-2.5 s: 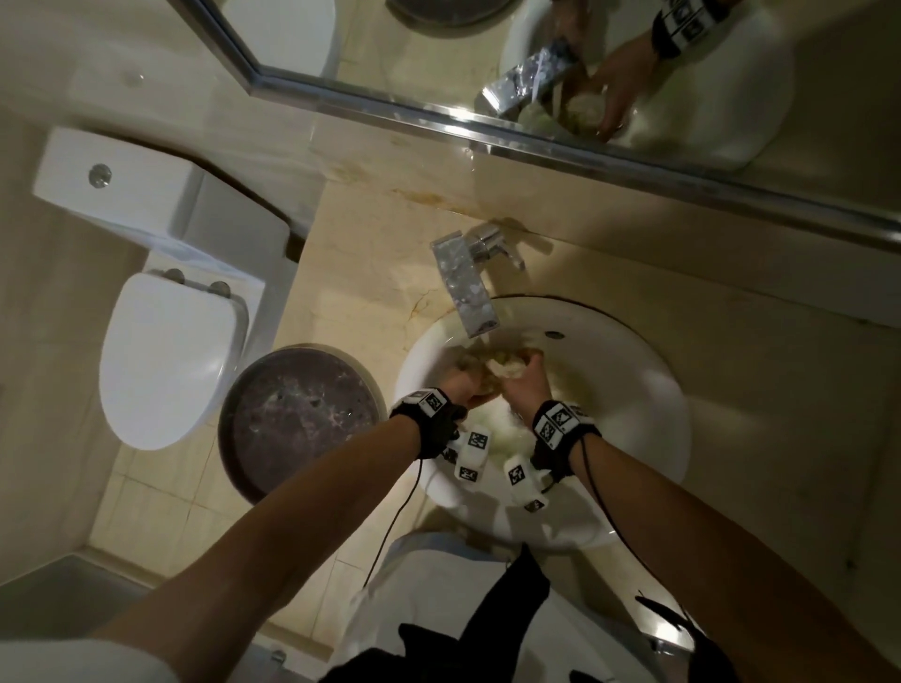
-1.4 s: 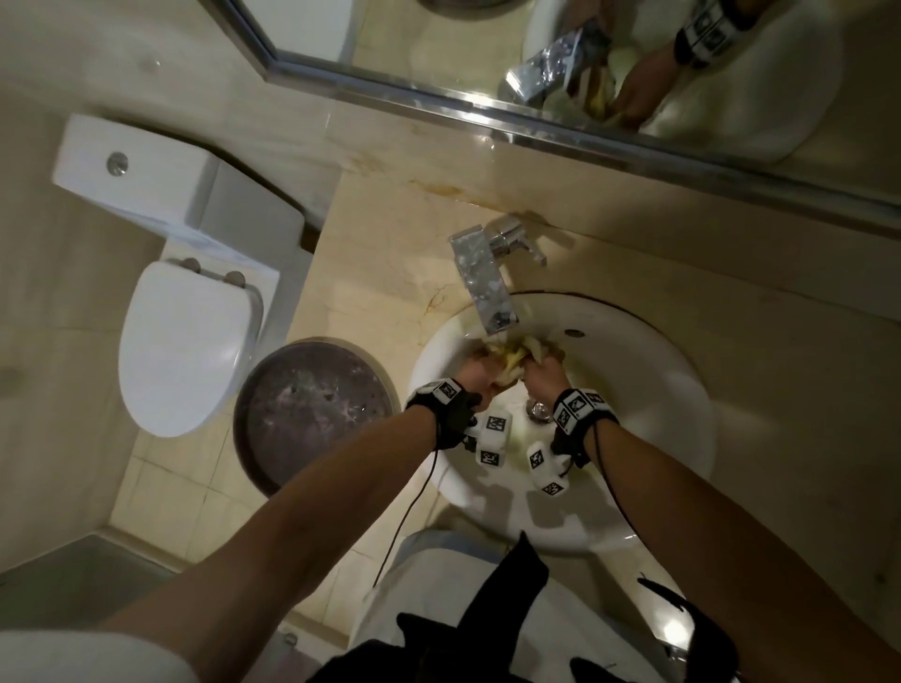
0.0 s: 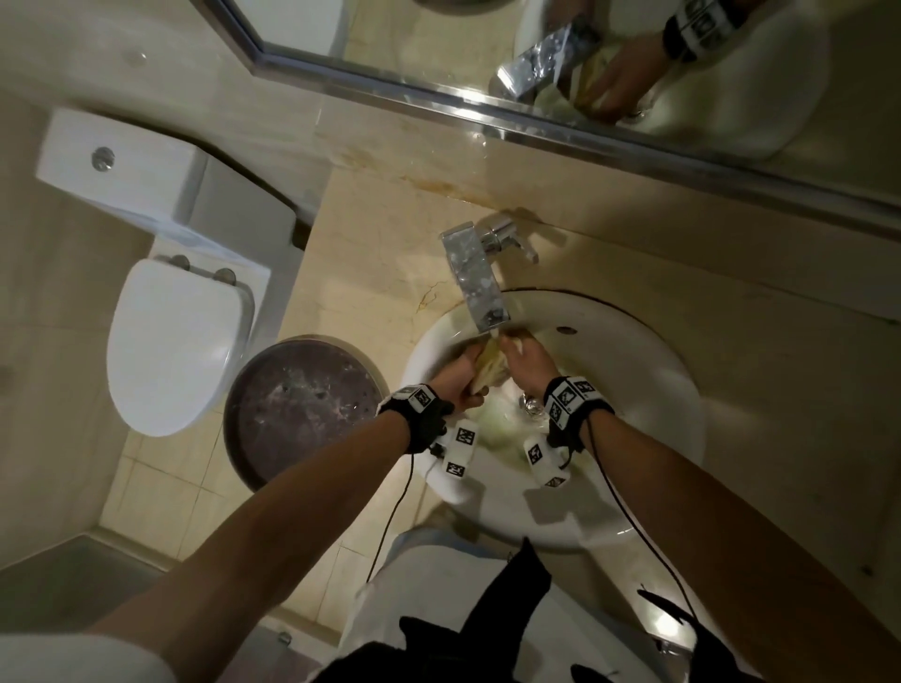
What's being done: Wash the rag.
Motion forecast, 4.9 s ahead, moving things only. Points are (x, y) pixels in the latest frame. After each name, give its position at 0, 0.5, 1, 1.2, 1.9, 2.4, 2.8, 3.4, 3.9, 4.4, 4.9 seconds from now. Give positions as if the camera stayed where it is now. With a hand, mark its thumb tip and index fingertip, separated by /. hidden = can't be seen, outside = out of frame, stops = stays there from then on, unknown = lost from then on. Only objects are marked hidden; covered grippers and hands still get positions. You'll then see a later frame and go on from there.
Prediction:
yellow and white rag: (490, 362) (515, 370) (497, 375) (507, 375) (499, 375) (496, 370) (503, 368) (498, 369) (500, 366) (521, 378) (517, 362)
left hand: (492, 350)/(495, 362) (507, 366)/(510, 366) (487, 365)/(496, 361) (503, 358)/(509, 365) (499, 363)/(507, 367) (496, 351)/(502, 346) (495, 354)/(491, 348) (494, 350)/(495, 349) (491, 341)/(503, 339) (531, 333)/(538, 357) (502, 347)/(511, 345)
right hand: (503, 336)/(504, 338) (525, 375)/(525, 349) (517, 374)/(521, 362) (516, 380)/(525, 378) (510, 335)/(509, 344) (515, 333)/(514, 342) (515, 333)/(517, 349) (509, 335)/(511, 339) (506, 339)/(510, 335) (534, 332)/(510, 353) (533, 325)/(502, 352)

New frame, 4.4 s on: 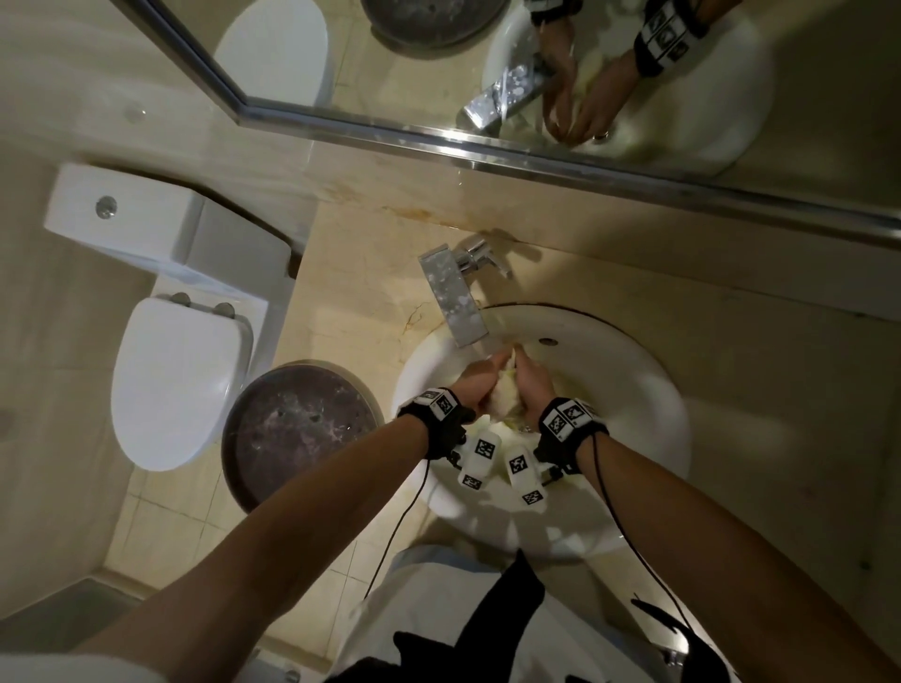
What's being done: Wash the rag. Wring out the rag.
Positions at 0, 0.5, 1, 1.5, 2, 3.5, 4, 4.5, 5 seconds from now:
yellow and white rag: (507, 390) (501, 375) (488, 376) (522, 403) (565, 413) (702, 490) (678, 529) (607, 495) (658, 522)
left hand: (512, 346)/(522, 369) (486, 361)/(495, 359) (481, 390)/(488, 384) (512, 354)/(509, 359) (499, 306)/(508, 287) (670, 531)/(664, 423) (586, 511)/(585, 426) (526, 433)/(536, 426) (518, 486)/(510, 470)
right hand: (516, 345)/(496, 367) (514, 338)/(487, 367) (481, 347)/(482, 363) (517, 380)/(518, 388) (562, 380)/(564, 396) (818, 466)/(770, 448) (839, 469)/(761, 427) (814, 515)/(709, 504) outside/(882, 477)

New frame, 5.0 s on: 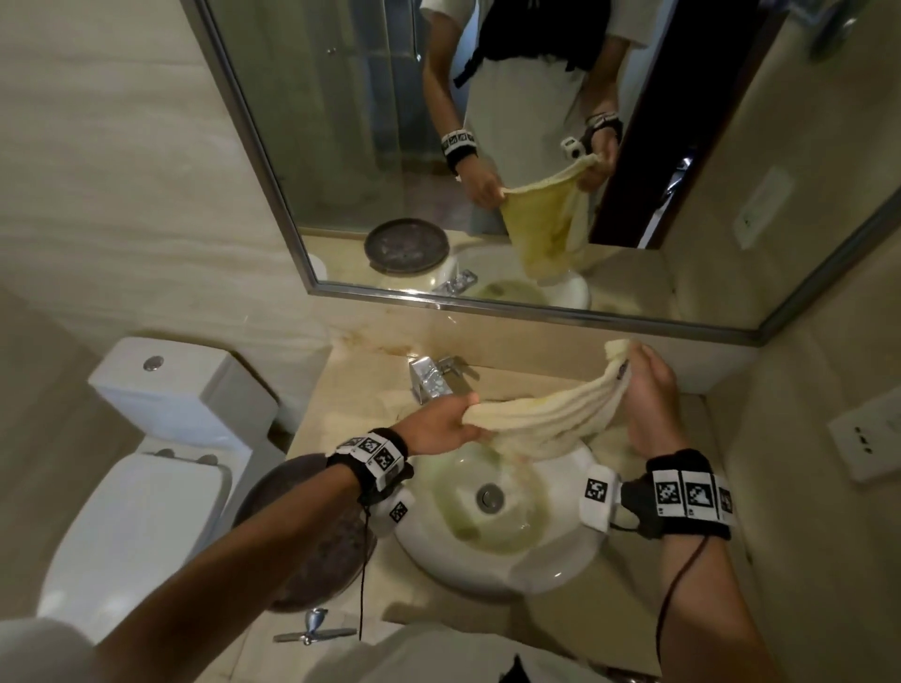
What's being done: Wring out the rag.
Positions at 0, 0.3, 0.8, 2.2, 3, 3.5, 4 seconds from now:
yellow and white rag: (556, 415) (565, 414) (548, 380) (548, 423) (528, 417) (524, 412) (522, 435)
left hand: (489, 432)/(484, 422) (519, 395)/(532, 388) (551, 349)/(556, 325) (507, 436)/(506, 417) (529, 399)/(518, 375) (525, 452)/(528, 429) (510, 449)/(503, 423)
right hand: (631, 343)/(611, 353) (595, 344)/(585, 348) (570, 339)/(545, 327) (596, 348)/(587, 376) (531, 358)/(532, 389) (547, 340)/(550, 385) (552, 401)/(544, 414)

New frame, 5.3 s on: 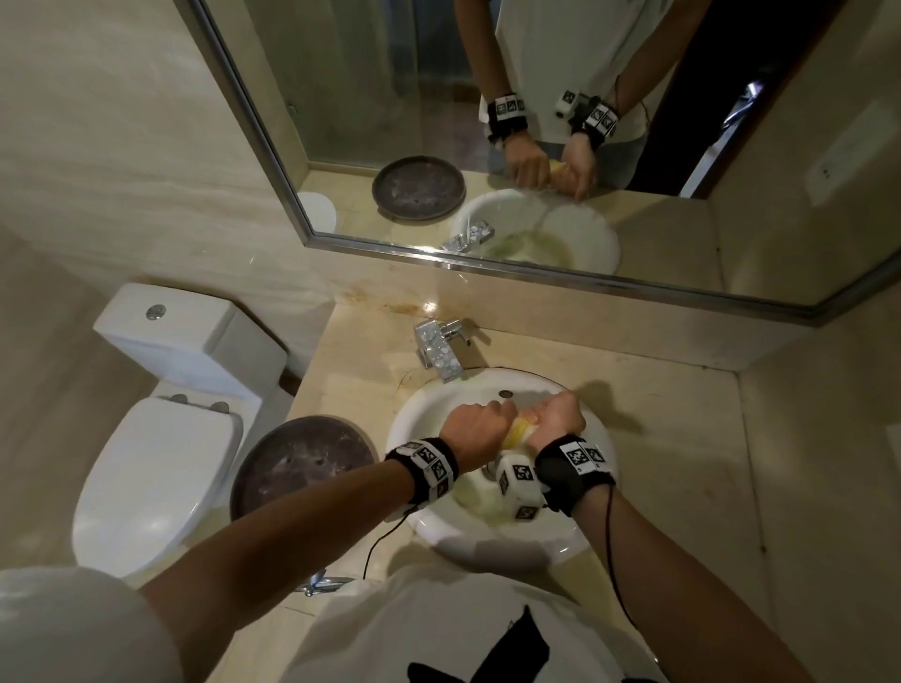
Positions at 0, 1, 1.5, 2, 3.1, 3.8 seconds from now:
yellow and white rag: (518, 431) (505, 417) (517, 436) (512, 437) (525, 468) (524, 452)
left hand: (496, 428)/(501, 411) (507, 460)/(511, 451) (497, 439)/(498, 417) (502, 452)/(496, 430) (504, 492)/(503, 470) (509, 475)/(498, 442)
right hand: (550, 403)/(545, 405) (518, 338)/(543, 385) (550, 417)/(560, 427) (555, 417)/(551, 425) (523, 477)/(528, 486) (557, 413)/(562, 431)

